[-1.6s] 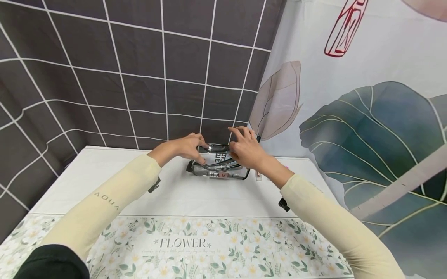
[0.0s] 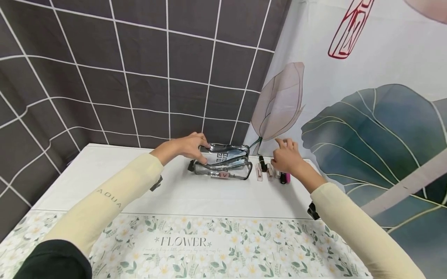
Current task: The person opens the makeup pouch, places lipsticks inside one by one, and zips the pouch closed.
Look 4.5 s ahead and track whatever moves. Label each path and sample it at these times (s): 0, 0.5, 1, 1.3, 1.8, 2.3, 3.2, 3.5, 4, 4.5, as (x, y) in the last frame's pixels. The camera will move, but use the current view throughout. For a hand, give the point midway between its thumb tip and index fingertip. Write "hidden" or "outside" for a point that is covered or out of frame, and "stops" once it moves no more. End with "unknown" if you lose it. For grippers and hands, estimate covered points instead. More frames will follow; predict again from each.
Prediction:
bright pink lipstick: (288, 177) hidden hidden hidden hidden (291, 168) (285, 156) (278, 151) (262, 139) (245, 140)
right hand: (279, 162) (289, 175) (293, 178) (296, 180) (296, 181) (297, 173) (296, 163) (288, 157) (272, 144) (255, 144)

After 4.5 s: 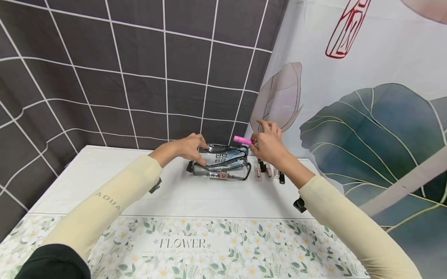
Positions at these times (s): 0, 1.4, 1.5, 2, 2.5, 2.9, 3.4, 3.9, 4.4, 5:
right hand: (254, 145) (230, 154) (230, 154) (232, 152) (238, 149) (245, 148) (255, 151) (267, 157) (279, 168) (285, 177)

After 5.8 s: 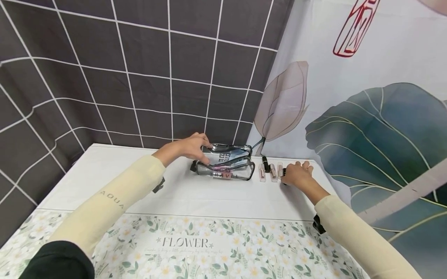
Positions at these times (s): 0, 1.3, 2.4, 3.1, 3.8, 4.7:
black lipstick: (284, 176) (280, 155) (239, 144) (223, 151) hidden hidden
right hand: (292, 181) (292, 164) (251, 147) (233, 153) (235, 153) (253, 145)

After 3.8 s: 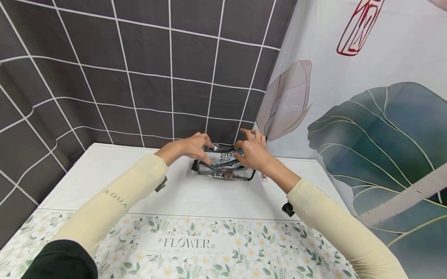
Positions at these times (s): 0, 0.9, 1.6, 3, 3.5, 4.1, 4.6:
pale pink lipstick in clear case: (282, 173) (282, 173) (282, 173) (282, 173) (280, 169) (283, 162) (284, 151)
right hand: (237, 153) (255, 145) (271, 149) (288, 175) (286, 177) (291, 168) (291, 159)

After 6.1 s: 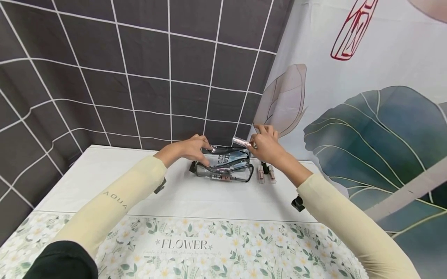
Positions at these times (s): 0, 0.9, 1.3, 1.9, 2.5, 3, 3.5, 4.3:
pale pink lipstick in clear case: (242, 143) (223, 153) hidden hidden hidden hidden hidden hidden
right hand: (252, 148) (231, 156) (232, 157) (235, 156) (248, 150) (264, 149) (272, 164) (277, 178)

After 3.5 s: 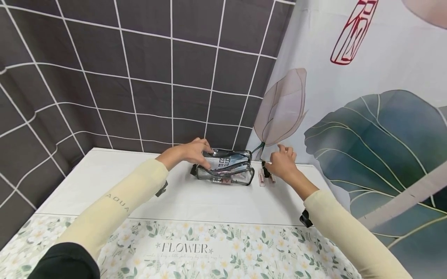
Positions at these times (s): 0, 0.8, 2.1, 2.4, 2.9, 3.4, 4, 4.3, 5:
pale pink lipstick in clear case: (272, 179) (271, 177) (274, 165) (273, 158) (267, 151) (259, 144) (244, 144) (237, 148) (224, 152)
right hand: (273, 166) (278, 181) (282, 173) (282, 167) (277, 157) (267, 150) (254, 149) (246, 151) (235, 156)

